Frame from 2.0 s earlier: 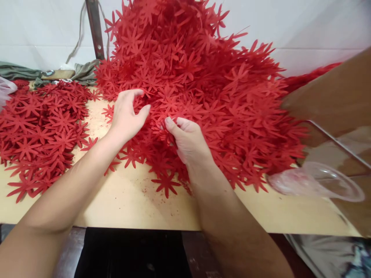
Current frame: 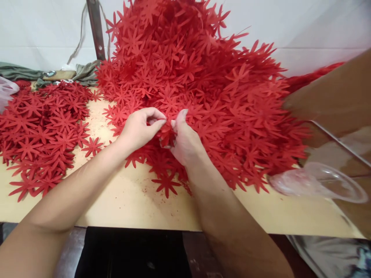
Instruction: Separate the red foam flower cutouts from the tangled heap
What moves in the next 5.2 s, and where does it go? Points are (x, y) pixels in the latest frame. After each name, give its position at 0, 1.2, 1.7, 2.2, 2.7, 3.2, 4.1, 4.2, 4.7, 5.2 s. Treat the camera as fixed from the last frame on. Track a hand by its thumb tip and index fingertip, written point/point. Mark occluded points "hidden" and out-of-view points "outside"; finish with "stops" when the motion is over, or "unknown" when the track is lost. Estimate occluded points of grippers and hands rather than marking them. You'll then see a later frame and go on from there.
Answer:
stack of red foam flower cutouts: (168, 130) (179, 120) (170, 122) (172, 122) (168, 121) (168, 118) (167, 118) (169, 118) (181, 114) (172, 118)
left hand: (167, 123)/(166, 123) (136, 101)/(137, 97) (173, 117)/(170, 116) (164, 116)/(164, 117) (161, 104)/(155, 119) (159, 111)/(158, 115) (172, 116)/(153, 124) (168, 110)/(154, 123) (152, 106)/(146, 110) (170, 117)/(165, 112)
right hand: (179, 104)/(162, 127) (180, 105)/(178, 121) (173, 110)/(173, 127) (191, 103)/(162, 127) (165, 117)/(166, 122) (167, 116)/(163, 127) (170, 114)/(168, 119) (169, 115)/(171, 120) (181, 108)/(182, 127) (167, 115)/(168, 127)

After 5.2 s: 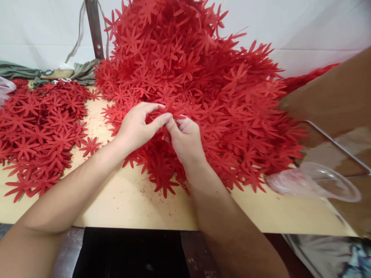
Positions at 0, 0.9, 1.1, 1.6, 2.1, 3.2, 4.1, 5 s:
stack of red foam flower cutouts: (170, 117) (154, 122) (156, 125) (162, 118) (170, 118) (180, 117) (173, 123) (188, 109)
left hand: (168, 117)/(163, 112) (152, 101)/(147, 113) (148, 102)/(141, 109) (159, 107)/(142, 120) (170, 115)/(155, 124) (141, 105)/(138, 110) (143, 104)/(141, 108) (157, 117)/(154, 116)
right hand: (165, 115)/(167, 126) (149, 127)/(160, 137) (152, 124)/(157, 131) (158, 120)/(160, 111) (167, 114)/(172, 118) (176, 114)/(183, 105) (167, 115)/(171, 119) (186, 104)/(185, 116)

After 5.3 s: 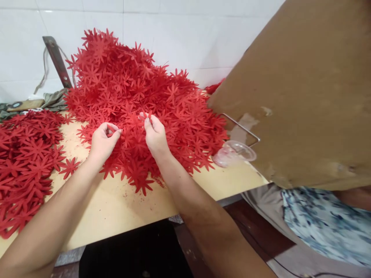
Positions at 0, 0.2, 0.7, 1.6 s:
left hand: (121, 132)/(118, 132) (119, 133)/(120, 130) (98, 152)/(98, 145) (85, 171)/(82, 170)
right hand: (145, 115)/(139, 115) (128, 129)/(135, 116) (130, 146)/(129, 137) (97, 191)/(96, 179)

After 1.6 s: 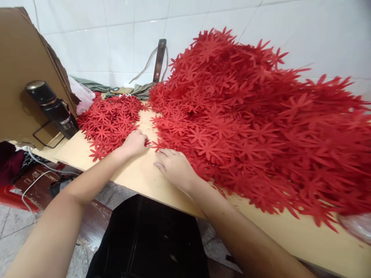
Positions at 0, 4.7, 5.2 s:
stack of red foam flower cutouts: hidden (224, 132) (229, 137)
left hand: (151, 144)/(146, 143) (218, 122)/(233, 124) (223, 127)/(235, 132)
right hand: (157, 162)/(156, 154) outside unknown

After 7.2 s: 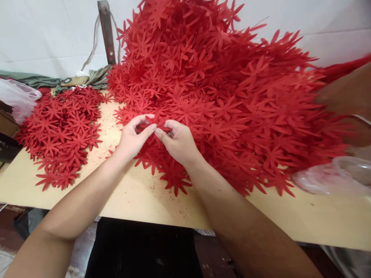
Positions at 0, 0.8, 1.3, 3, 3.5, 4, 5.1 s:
stack of red foam flower cutouts: (154, 125) (156, 127) (153, 128) (154, 134) (174, 126) (156, 126) (153, 128)
left hand: (156, 125)/(152, 118) (148, 123)/(142, 128) (157, 123)/(146, 135) (158, 126)/(145, 138) (139, 118)/(141, 122) (156, 133)/(154, 130) (152, 125)/(149, 122)
right hand: (151, 130)/(159, 134) (156, 126)/(160, 130) (152, 132)/(157, 135) (151, 133)/(154, 134) (182, 110)/(167, 124) (157, 128)/(157, 130) (143, 142)/(147, 137)

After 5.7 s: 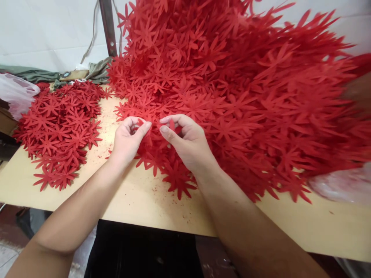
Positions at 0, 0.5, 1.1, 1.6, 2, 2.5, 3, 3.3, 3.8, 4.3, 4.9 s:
stack of red foam flower cutouts: (158, 127) (173, 126) (182, 124) (170, 131) (162, 118) (162, 128) (157, 123) (154, 121) (163, 126) (192, 120) (163, 129)
single red foam flower cutout: (152, 125) (140, 122) hidden hidden hidden hidden hidden hidden hidden hidden hidden
left hand: (153, 120)/(143, 127) (139, 114)/(133, 121) (136, 118)/(129, 110) (171, 137)/(167, 131) (156, 125)/(152, 115) (166, 138)/(165, 119) (165, 126)/(155, 129) (152, 118)/(151, 128) (169, 133)/(162, 128) (148, 131)/(145, 127) (163, 128)/(158, 130)
right hand: (154, 130)/(160, 126) (164, 125)/(169, 125) (177, 110)/(177, 120) (184, 111)/(176, 134) (161, 124)/(160, 127) (184, 111)/(168, 135) (156, 130)/(162, 116) (157, 129)/(161, 113) (169, 123)/(169, 126) (187, 113)/(188, 114) (163, 127)/(163, 127)

